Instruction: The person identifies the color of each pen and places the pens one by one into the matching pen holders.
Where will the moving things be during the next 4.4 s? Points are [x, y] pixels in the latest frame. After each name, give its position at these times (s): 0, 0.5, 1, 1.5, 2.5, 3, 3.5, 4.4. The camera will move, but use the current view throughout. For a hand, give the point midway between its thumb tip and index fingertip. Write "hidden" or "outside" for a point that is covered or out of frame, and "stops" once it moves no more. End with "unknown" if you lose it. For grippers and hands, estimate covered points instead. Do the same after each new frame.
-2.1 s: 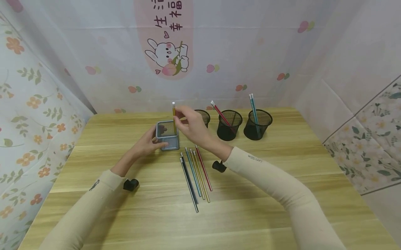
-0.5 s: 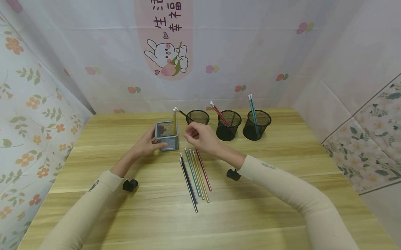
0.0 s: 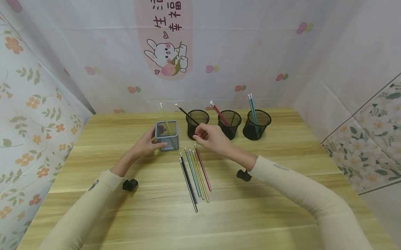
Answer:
red pencil: [204, 168] [204, 168] [204, 168] [204, 168] [204, 167] [207, 166] [212, 166] [215, 163]
right hand: [197, 137] [205, 140] [211, 144] [213, 151] [204, 162] [206, 161] [209, 163] [212, 161]

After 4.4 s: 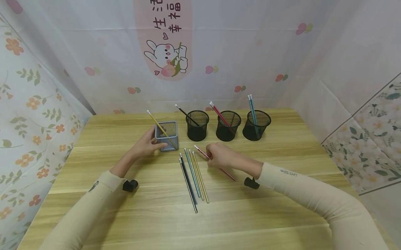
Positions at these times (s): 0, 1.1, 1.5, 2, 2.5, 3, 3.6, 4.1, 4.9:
red pencil: [215, 163] [216, 153] [218, 147] [220, 139] [220, 130] [223, 117] [226, 106] [226, 115] [219, 118]
right hand: [212, 161] [215, 152] [217, 147] [219, 138] [220, 129] [224, 116] [229, 106] [229, 113] [225, 121]

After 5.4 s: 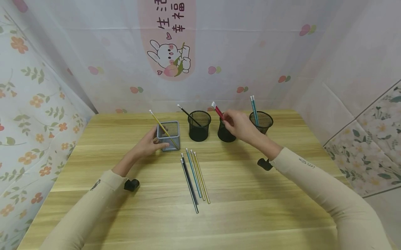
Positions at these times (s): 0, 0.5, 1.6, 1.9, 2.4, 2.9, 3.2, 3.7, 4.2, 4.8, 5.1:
yellow pencil: [202, 178] [202, 178] [202, 178] [202, 178] [204, 177] [205, 177] [212, 175] [213, 175] [216, 175] [218, 173] [218, 172]
right hand: [225, 121] [219, 124] [203, 157] [201, 160] [201, 162] [204, 162] [206, 162] [207, 162] [207, 163] [210, 161] [209, 160]

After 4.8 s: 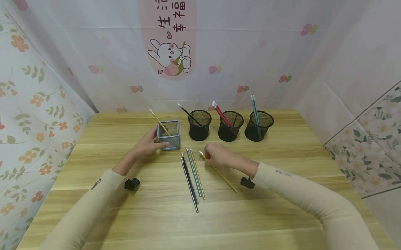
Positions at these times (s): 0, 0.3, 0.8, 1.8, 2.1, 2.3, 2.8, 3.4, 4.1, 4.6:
yellow pencil: [219, 172] [218, 171] [217, 165] [207, 150] [203, 143] [200, 139] [191, 126] [176, 111] [171, 119] [172, 130]
right hand: [210, 161] [209, 159] [208, 152] [202, 136] [198, 131] [196, 128] [190, 115] [175, 99] [169, 109] [170, 123]

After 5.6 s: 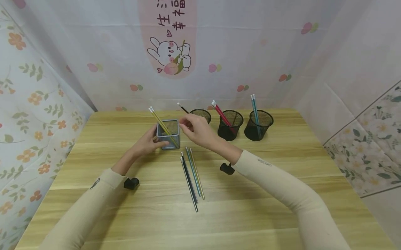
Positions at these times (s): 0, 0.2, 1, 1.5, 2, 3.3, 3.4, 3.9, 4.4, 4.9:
yellow pencil: [197, 173] [197, 173] [197, 173] [197, 173] [197, 173] [205, 171] [205, 171] [206, 171] [207, 166] [207, 160]
right hand: [181, 125] [184, 126] [195, 134] [202, 144] [201, 154] [201, 160] [200, 160] [200, 161] [200, 157] [201, 150]

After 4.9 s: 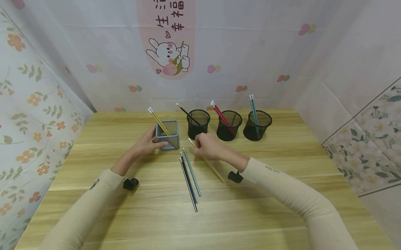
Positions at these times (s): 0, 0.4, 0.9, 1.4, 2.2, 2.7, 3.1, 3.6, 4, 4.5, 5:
yellow pencil: [206, 160] [205, 157] [201, 151] [197, 141] [193, 127] [188, 119] [181, 113] [170, 107] [166, 114] [167, 128] [163, 128]
right hand: [200, 150] [199, 147] [196, 139] [194, 129] [192, 118] [186, 109] [178, 103] [168, 97] [162, 105] [163, 120] [163, 126]

